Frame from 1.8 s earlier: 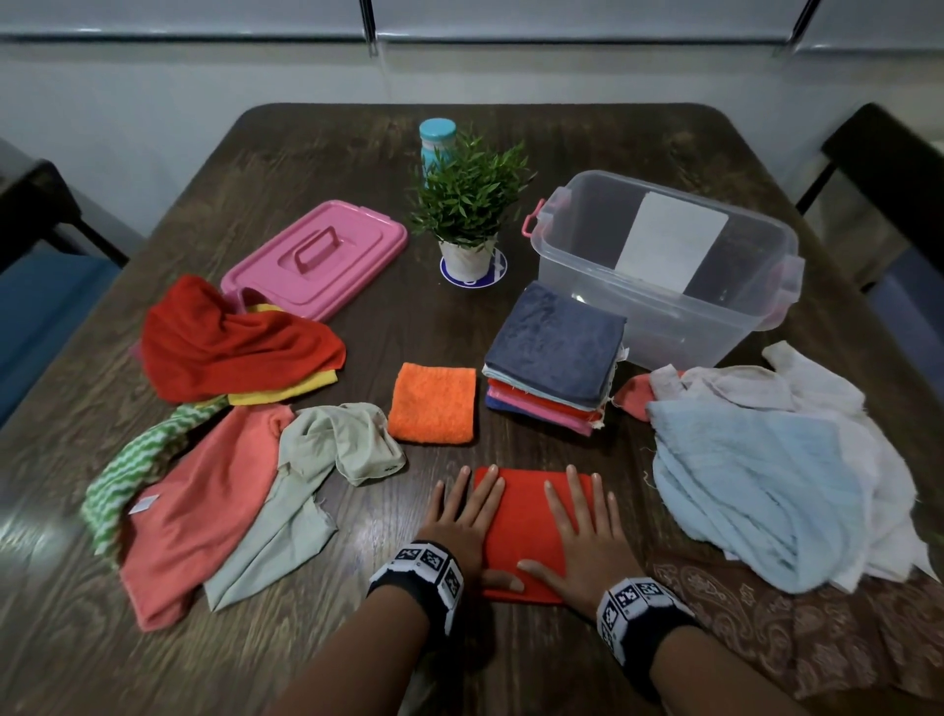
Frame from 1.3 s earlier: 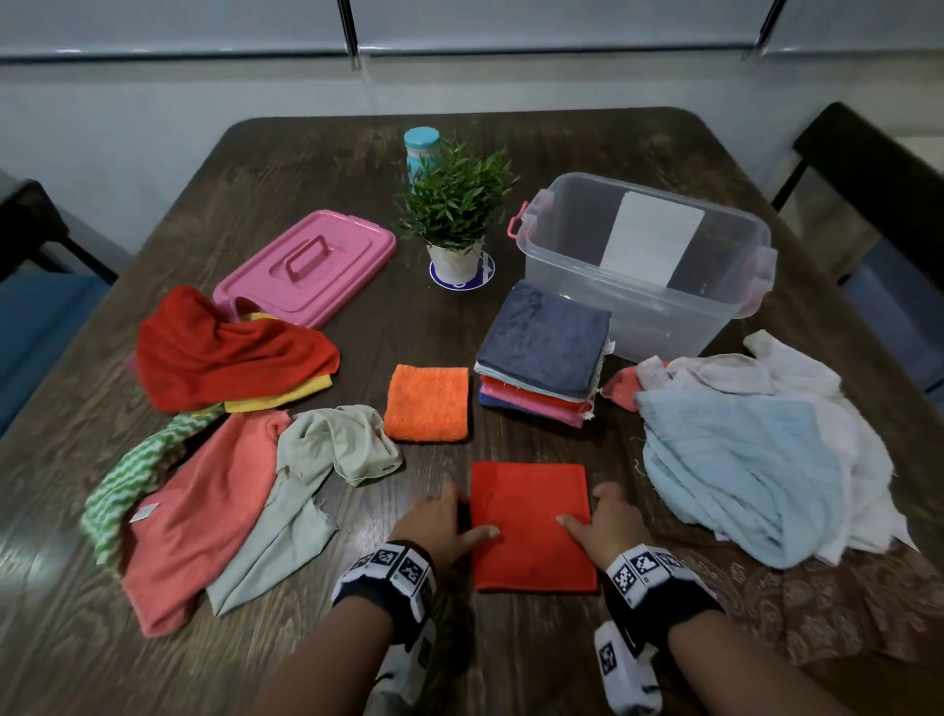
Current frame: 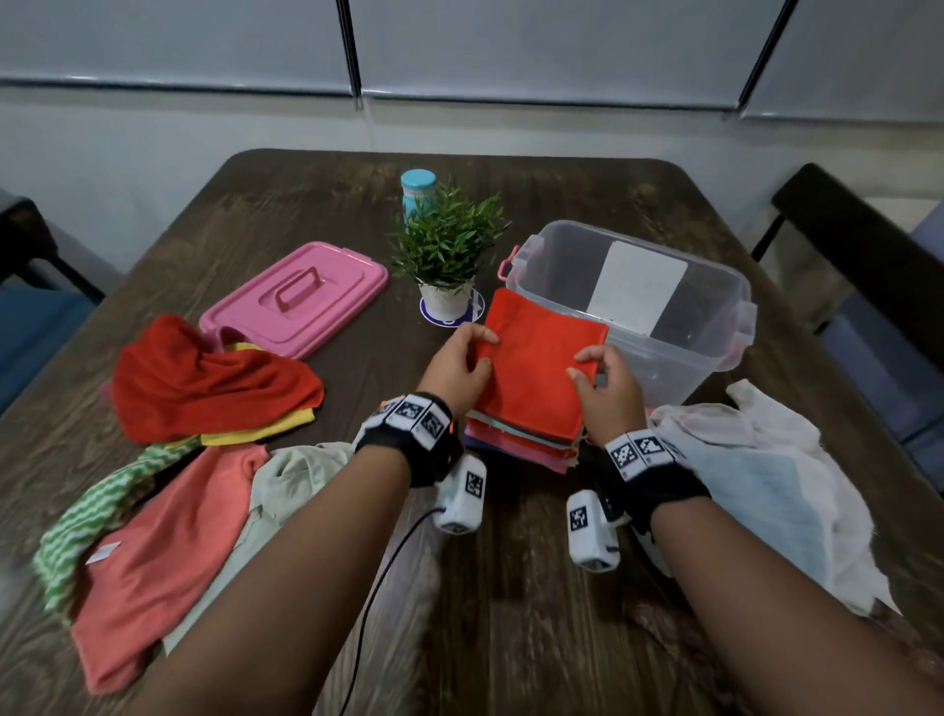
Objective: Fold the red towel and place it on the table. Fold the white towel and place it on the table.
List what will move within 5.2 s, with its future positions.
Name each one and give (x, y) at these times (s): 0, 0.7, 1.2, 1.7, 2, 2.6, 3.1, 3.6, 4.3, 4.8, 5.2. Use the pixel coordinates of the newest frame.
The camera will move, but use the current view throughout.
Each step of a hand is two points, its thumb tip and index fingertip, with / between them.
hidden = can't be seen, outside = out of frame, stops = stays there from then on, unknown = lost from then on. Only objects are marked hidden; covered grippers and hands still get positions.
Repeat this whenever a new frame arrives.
off-white towel: (283, 495) (283, 495) (283, 495) (291, 503) (286, 550) (410, 411) (448, 414) (450, 438) (433, 443) (465, 527) (478, 545)
coral pink towel: (165, 554) (165, 554) (165, 554) (127, 565) (204, 601) (249, 593) (267, 570) (271, 578) (263, 602) (309, 522) (330, 483)
left hand: (485, 364)/(496, 342) (497, 388)/(501, 343) (401, 435)/(402, 389) (318, 437)/(302, 447) (360, 377)/(340, 393) (379, 337)/(396, 331) (368, 291)/(393, 294) (414, 347)/(397, 328) (300, 309)/(296, 327) (460, 473)/(436, 463) (405, 566)/(385, 546)
right hand: (572, 370)/(577, 357) (550, 380)/(563, 350) (512, 413)/(515, 382) (352, 479)/(355, 431) (354, 413)/(349, 374) (490, 233)/(485, 240) (563, 231)/(569, 218) (574, 269)/(574, 277) (607, 320)/(616, 345) (581, 451)/(567, 456) (584, 513)/(571, 518)

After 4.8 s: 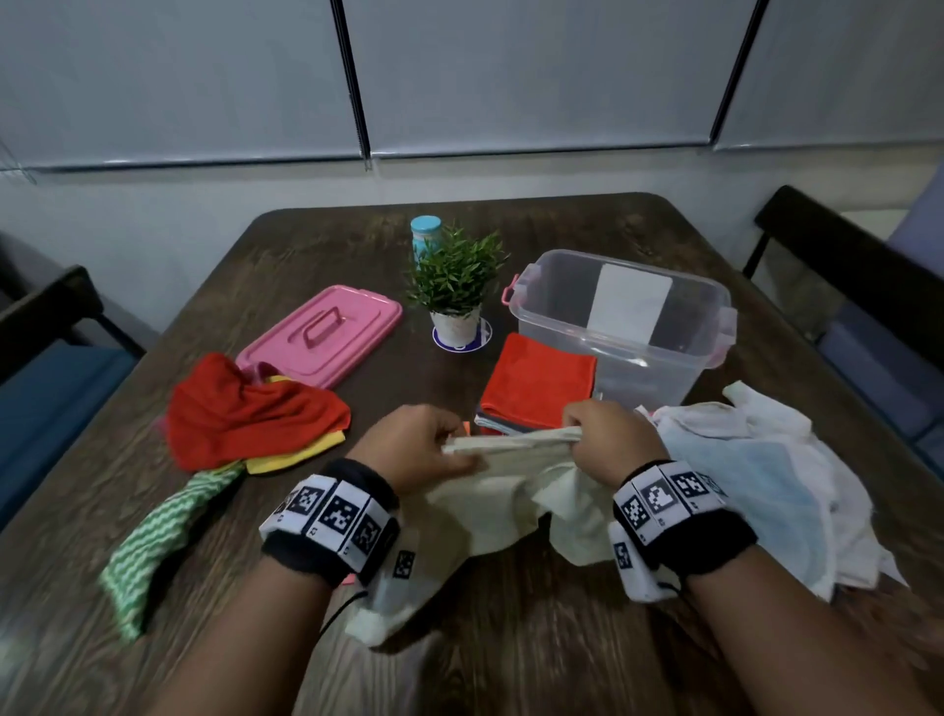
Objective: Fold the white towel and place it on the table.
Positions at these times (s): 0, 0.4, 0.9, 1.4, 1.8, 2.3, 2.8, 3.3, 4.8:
off-white towel: (487, 499) (500, 534) (469, 544) (462, 530) (452, 531) (488, 423) (497, 416) (490, 580) (495, 574)
coral pink towel: (349, 517) (363, 489) (347, 487) (343, 450) (279, 459) (283, 468) (288, 480) stops
left hand: (480, 460)/(458, 456) (434, 559)/(414, 548) (346, 543)/(348, 530) (338, 469)/(339, 458) (326, 489)/(324, 473) (342, 339)/(340, 321) (359, 355)/(370, 364) (402, 614)/(386, 625) (318, 560)/(314, 569)
right hand: (584, 440)/(572, 443) (595, 503)/(584, 510) (520, 579)/(503, 558) (517, 565)/(521, 555) (523, 540)/(511, 533) (641, 337)/(634, 325) (632, 362)/(621, 368) (600, 629)/(626, 645) (661, 537)/(665, 550)

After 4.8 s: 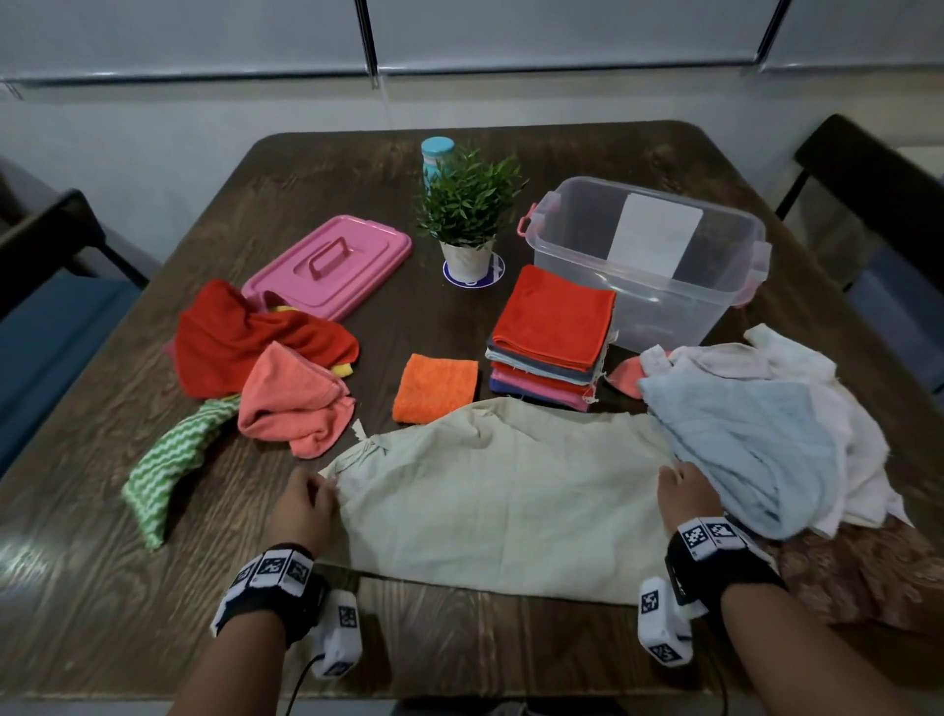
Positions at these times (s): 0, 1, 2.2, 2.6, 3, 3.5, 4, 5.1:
off-white towel: (501, 502) (490, 510) (479, 537) (485, 541) (484, 543) (487, 547) (490, 548) (488, 540)
left hand: (329, 483)/(325, 491) (284, 471)/(268, 501) (377, 505)/(354, 473) (391, 513)/(374, 485) (389, 495)/(384, 498) (397, 495)/(387, 505) (420, 485)/(416, 479) (405, 437)/(392, 443)
right hand: (669, 473)/(671, 486) (643, 510)/(659, 518) (633, 499)/(649, 499) (662, 517)/(678, 500) (601, 467)/(591, 457) (610, 455)/(592, 436) (605, 450)/(597, 446) (561, 475)/(557, 462)

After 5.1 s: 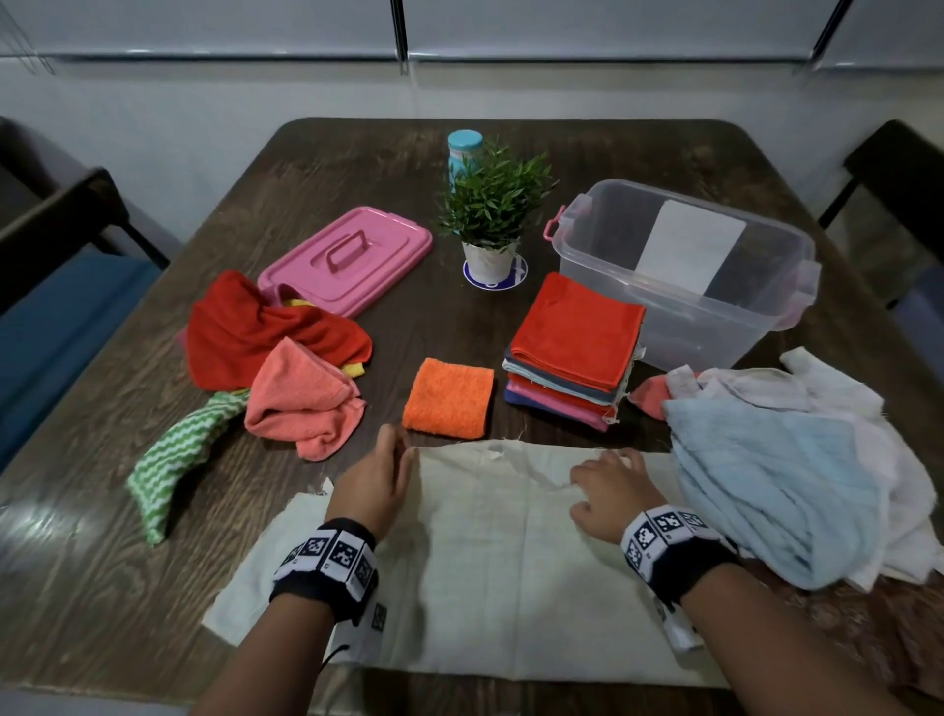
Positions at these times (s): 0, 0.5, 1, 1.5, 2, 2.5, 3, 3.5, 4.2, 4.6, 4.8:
off-white towel: (494, 564) (497, 558) (494, 552) (500, 552) (506, 553) (502, 552) (509, 549) (505, 546) (510, 534) (494, 533) (494, 533)
left hand: (414, 450)/(400, 455) (409, 439)/(396, 441) (412, 429)/(400, 429) (416, 474)/(408, 453) (415, 472)/(395, 446) (399, 468)/(376, 476) (391, 447)/(381, 459) (378, 442)/(369, 451) (399, 433)/(390, 440) (420, 446)/(402, 443) (457, 507)/(443, 485)
right hand: (575, 499)/(571, 484) (649, 455)/(650, 451) (647, 459)/(655, 461) (659, 474)/(645, 465) (650, 478)/(652, 470) (664, 478)/(671, 483) (681, 474)/(675, 482) (670, 460)/(666, 468) (670, 450)/(672, 445) (633, 477)/(646, 441) (553, 506)/(556, 477)

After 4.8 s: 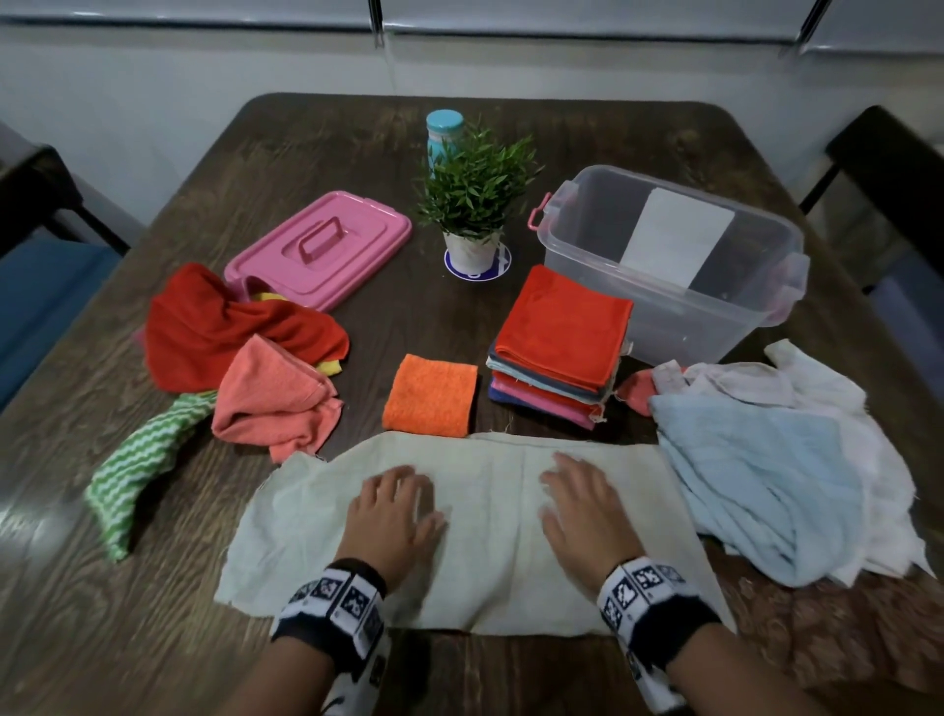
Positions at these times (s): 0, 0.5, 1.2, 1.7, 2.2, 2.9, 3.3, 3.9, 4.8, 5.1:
off-white towel: (479, 534) (479, 534) (471, 550) (462, 555) (462, 555) (450, 552) (461, 551) (455, 548) (539, 552) (534, 545)
left hand: (441, 513)/(426, 488) (338, 531)/(298, 500) (290, 473)/(280, 480) (331, 528)/(304, 483) (258, 524)/(190, 507) (285, 552)/(233, 543) (272, 541)/(262, 545) (250, 508)/(226, 471) (500, 528)/(533, 499) (451, 531)/(455, 475)
right hand: (540, 509)/(542, 478) (593, 551)/(621, 495) (582, 562)/(618, 499) (584, 549)/(626, 496) (566, 543)/(601, 485) (568, 531)/(599, 486) (586, 536)/(612, 488) (580, 513)/(614, 471) (530, 491)/(515, 508) (538, 539)/(537, 527)

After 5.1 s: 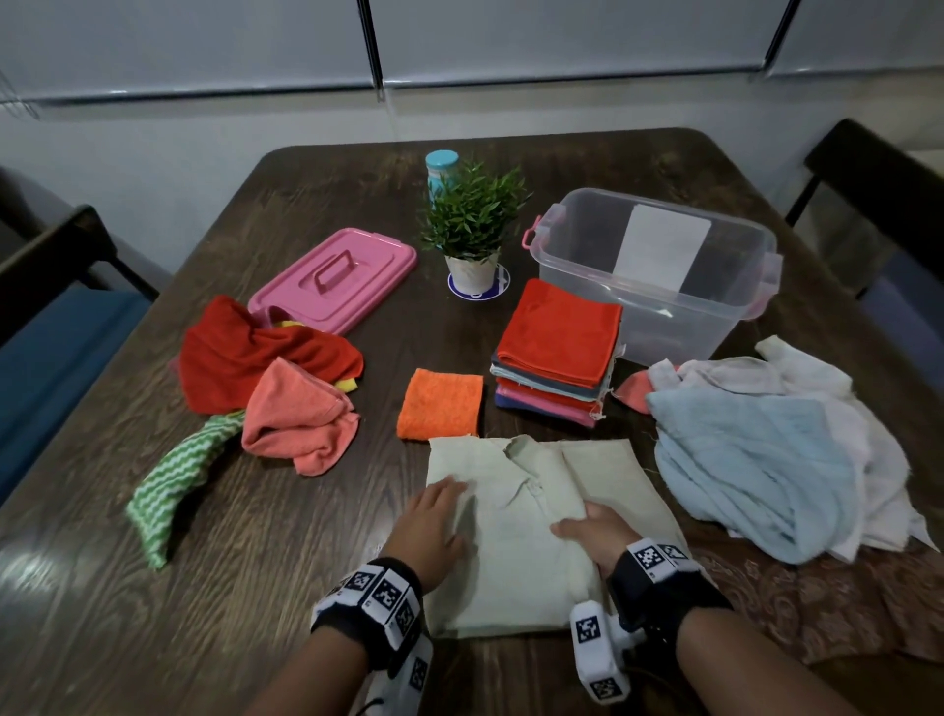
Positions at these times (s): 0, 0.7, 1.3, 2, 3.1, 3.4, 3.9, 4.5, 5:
off-white towel: (543, 531) (555, 537) (551, 536) (551, 536) (558, 527) (558, 524) (555, 510) (544, 510) (539, 499)
left hand: (465, 525)/(466, 473) (510, 567)/(500, 492) (505, 569)/(495, 493) (478, 548)/(472, 488) (476, 577)/(472, 564) (469, 553)/(467, 547) (457, 538)/(469, 530) (459, 550)/(460, 538) (432, 479)/(428, 506)
right hand: (548, 532)/(547, 521) (615, 525)/(622, 516) (576, 511)/(576, 473) (577, 554)/(594, 486) (528, 629)/(504, 532) (556, 587)/(519, 525) (616, 570)/(568, 510) (634, 556)/(604, 543) (611, 500)/(618, 490)

